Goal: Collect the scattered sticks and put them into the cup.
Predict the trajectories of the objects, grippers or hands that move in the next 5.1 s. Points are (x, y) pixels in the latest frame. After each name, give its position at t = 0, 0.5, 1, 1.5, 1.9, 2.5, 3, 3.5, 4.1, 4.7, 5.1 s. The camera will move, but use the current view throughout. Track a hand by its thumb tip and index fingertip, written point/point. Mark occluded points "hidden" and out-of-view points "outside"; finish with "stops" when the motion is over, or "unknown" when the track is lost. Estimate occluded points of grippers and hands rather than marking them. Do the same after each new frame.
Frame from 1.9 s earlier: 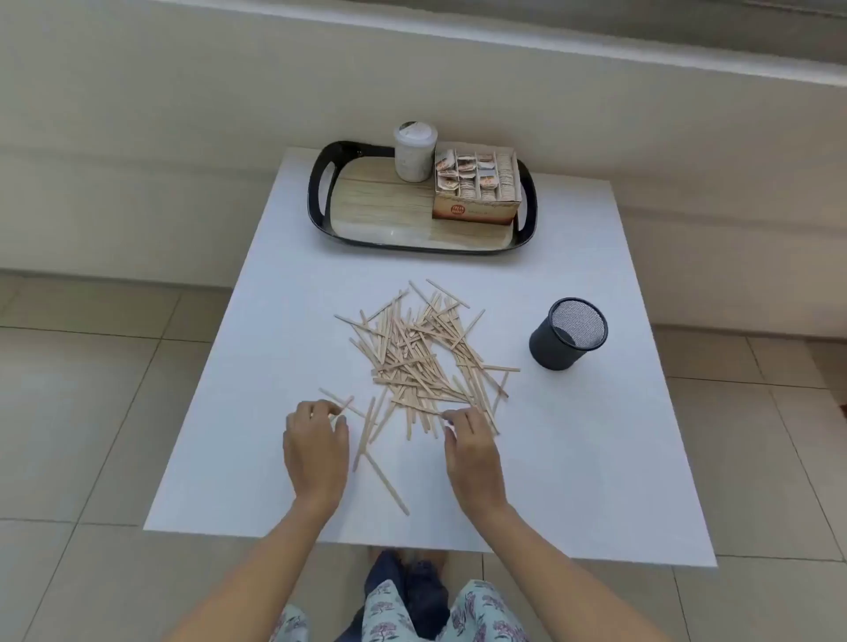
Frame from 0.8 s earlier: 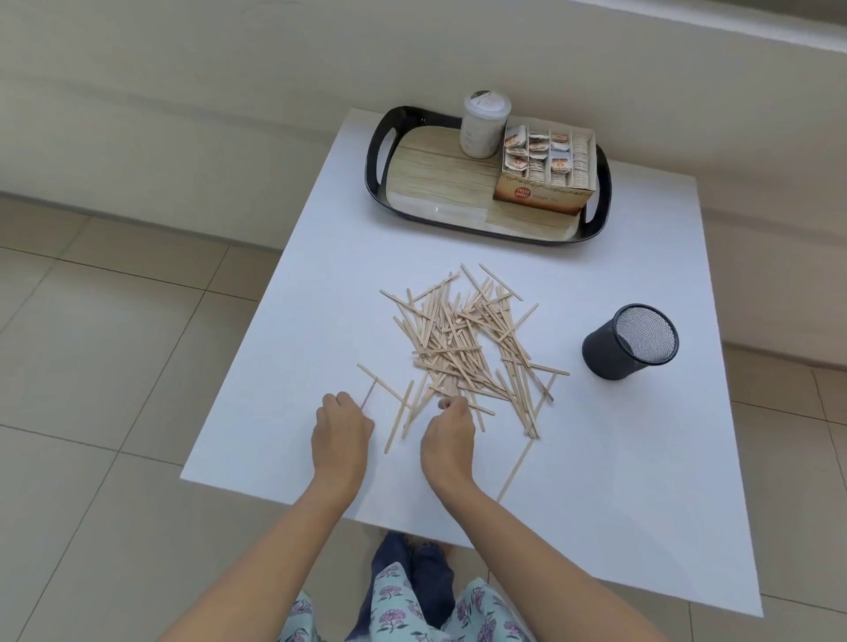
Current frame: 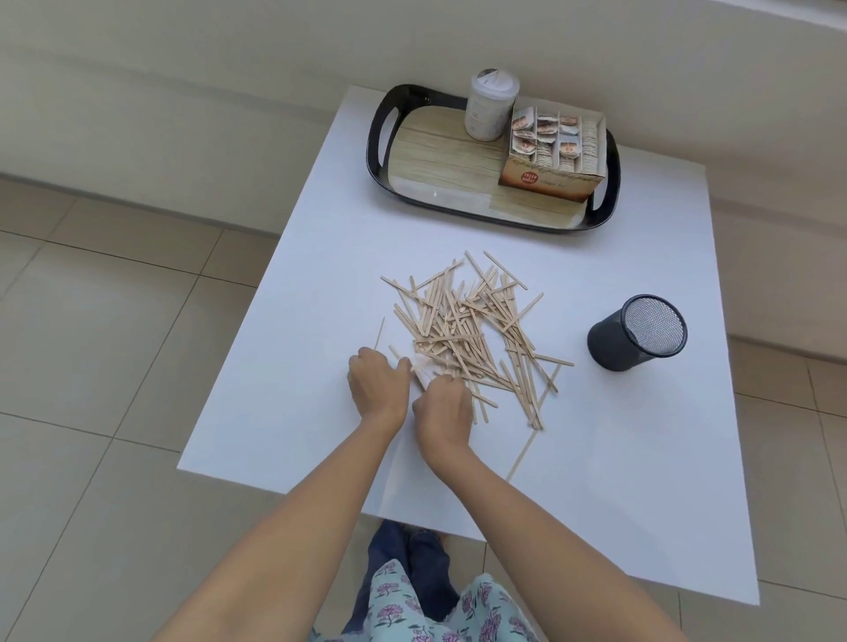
bundle of wooden sticks: (426, 380) (460, 392) (543, 437) (535, 433) (557, 362) (542, 379) (525, 380) (555, 375) (579, 360) (563, 361) (567, 352)
left hand: (400, 356)/(380, 365) (391, 388)/(412, 390) (420, 402)/(429, 408) (465, 401)/(484, 408) (505, 404)/(510, 396) (510, 397)/(513, 388) (450, 415)/(433, 373) (448, 413)/(429, 373) (446, 414)/(430, 372) (479, 394)/(470, 350) (577, 361)/(583, 353)
right hand: (437, 396)/(437, 388) (467, 417)/(456, 402) (528, 433)/(540, 447) (546, 448)/(546, 460) (565, 381)/(564, 373) (506, 389)/(554, 349) (546, 403)/(539, 396) (560, 373)/(553, 374) (568, 359)/(565, 355) (548, 371)/(548, 357) unknown

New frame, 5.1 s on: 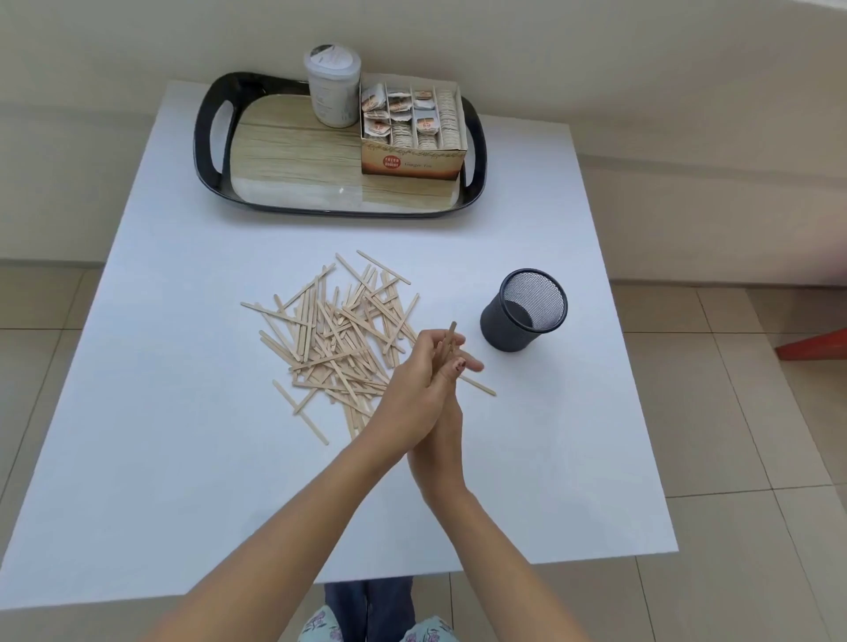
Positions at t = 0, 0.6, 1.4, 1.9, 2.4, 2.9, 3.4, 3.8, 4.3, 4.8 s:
bundle of wooden sticks: (445, 349) (441, 349) (429, 355) (435, 329) (451, 336) (478, 340) (549, 296) (536, 293) (534, 293) (528, 315)
left hand: (455, 358)/(462, 347) (460, 322)/(466, 326) (417, 276)/(426, 311) (432, 279)/(434, 339) (420, 284)/(482, 311) (464, 302)/(479, 267) (413, 383)/(394, 340) (411, 388)/(405, 358) (405, 384)/(405, 361) (368, 395)/(373, 371)

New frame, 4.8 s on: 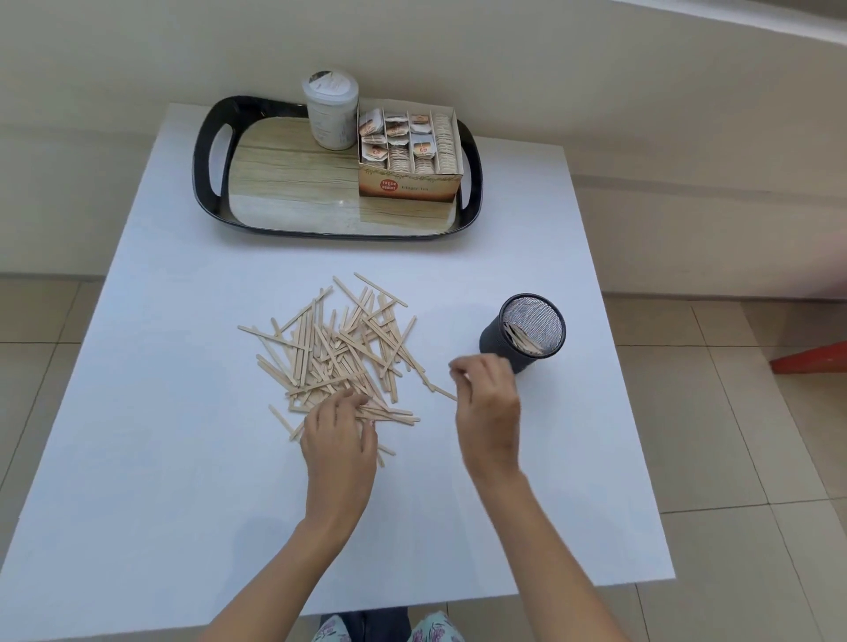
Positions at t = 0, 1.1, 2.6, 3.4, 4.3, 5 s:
bundle of wooden sticks: hidden (345, 421) (376, 414) (393, 380) (399, 386) (399, 432)
left hand: (362, 423)/(367, 399) (305, 422)/(306, 405) (331, 393)/(353, 390) (380, 375)/(405, 367) (405, 381)/(415, 361) (351, 431)/(364, 425)
right hand: (462, 376)/(455, 371) (347, 429)/(372, 406) (379, 399)/(360, 418) (398, 392)/(383, 403) (397, 384)/(374, 385) (390, 445)/(396, 455)

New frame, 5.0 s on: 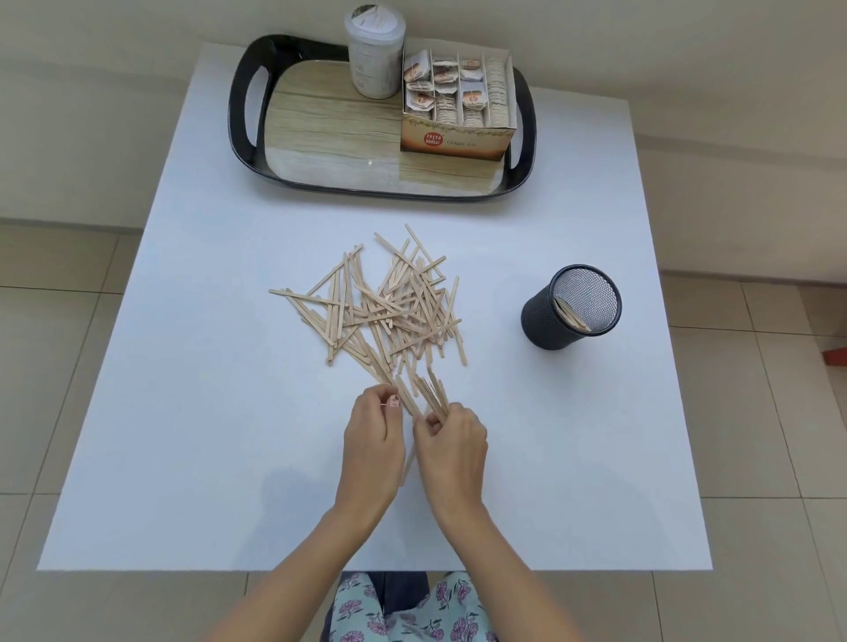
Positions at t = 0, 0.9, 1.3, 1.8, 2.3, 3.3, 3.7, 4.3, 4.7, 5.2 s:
bundle of wooden sticks: (435, 401) (400, 380) (409, 378) (427, 370) (435, 355) (415, 376) (407, 382) (459, 397) stops
left hand: (388, 398)/(402, 392) (359, 395)/(372, 374) (349, 388)/(364, 377) (351, 389)/(371, 381) (425, 362)/(434, 329) (415, 364)/(443, 355) (375, 355)/(393, 364) (410, 419)/(429, 383) (454, 403)/(472, 411) (475, 415)/(480, 405)
right hand: (426, 414)/(431, 424) (401, 385)/(411, 382) (426, 398)/(422, 384) (432, 405)/(433, 399) (414, 358)/(400, 351) (412, 376)/(393, 378) (416, 388)/(416, 376) (481, 402)/(459, 391) (471, 396)/(456, 395) (471, 412)/(456, 404)

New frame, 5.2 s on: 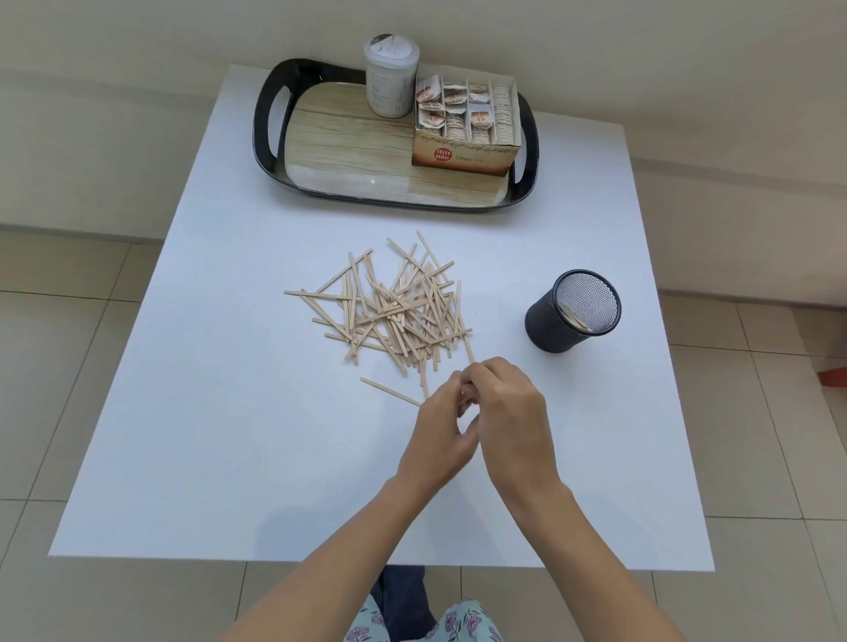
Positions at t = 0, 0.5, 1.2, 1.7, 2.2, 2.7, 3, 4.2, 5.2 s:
bundle of wooden sticks: (467, 394) (454, 396) (468, 395) (459, 401) (473, 388) (595, 324) (622, 302) (585, 317) (585, 317)
left hand: (482, 410)/(488, 400) (457, 412)/(449, 424) (473, 395)/(478, 395) (461, 407)/(478, 412) (463, 404)/(488, 408) (500, 373)/(508, 345) (478, 390)/(497, 381) (411, 382)/(428, 378) (362, 359)/(358, 330)
right hand: (480, 404)/(465, 396) (460, 402)/(443, 390) (482, 392)/(471, 391) (483, 421)/(462, 407) (495, 397)/(480, 385) (640, 334)/(634, 319) (647, 310)/(641, 302) (524, 346)/(511, 337) (432, 342)/(469, 325)

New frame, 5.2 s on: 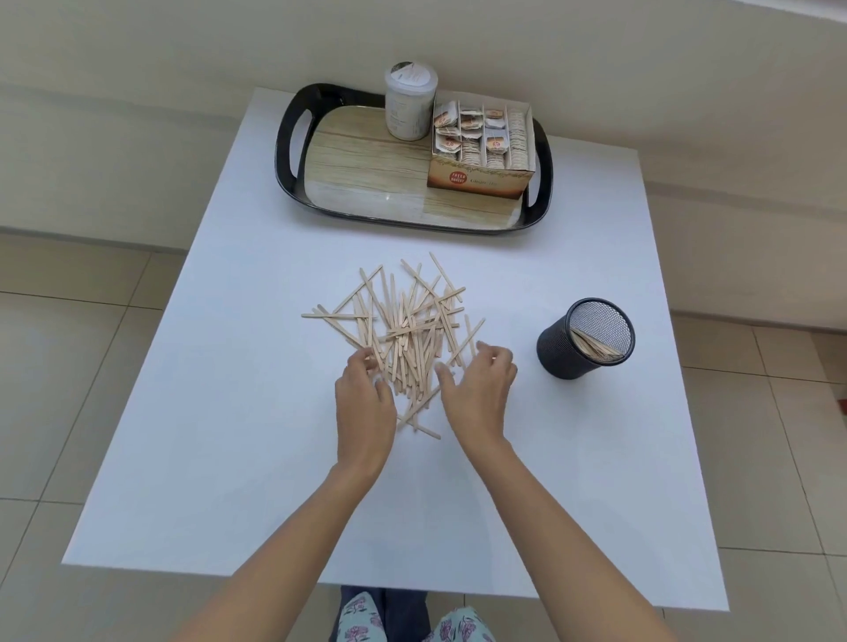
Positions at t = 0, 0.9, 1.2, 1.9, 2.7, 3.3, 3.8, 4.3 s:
bundle of wooden sticks: (421, 364) (425, 343) (440, 348) (481, 374) (506, 371) (498, 374) (491, 376) (396, 386)
left hand: (373, 379)/(370, 350) (365, 373)/(369, 359) (369, 370)/(377, 358) (436, 374)/(453, 368) (503, 356)/(528, 345) unknown
right hand: (443, 364)/(479, 347) (440, 360)/(447, 352) (454, 361)/(453, 362) (489, 382)/(475, 385) (490, 356)/(478, 351) unknown

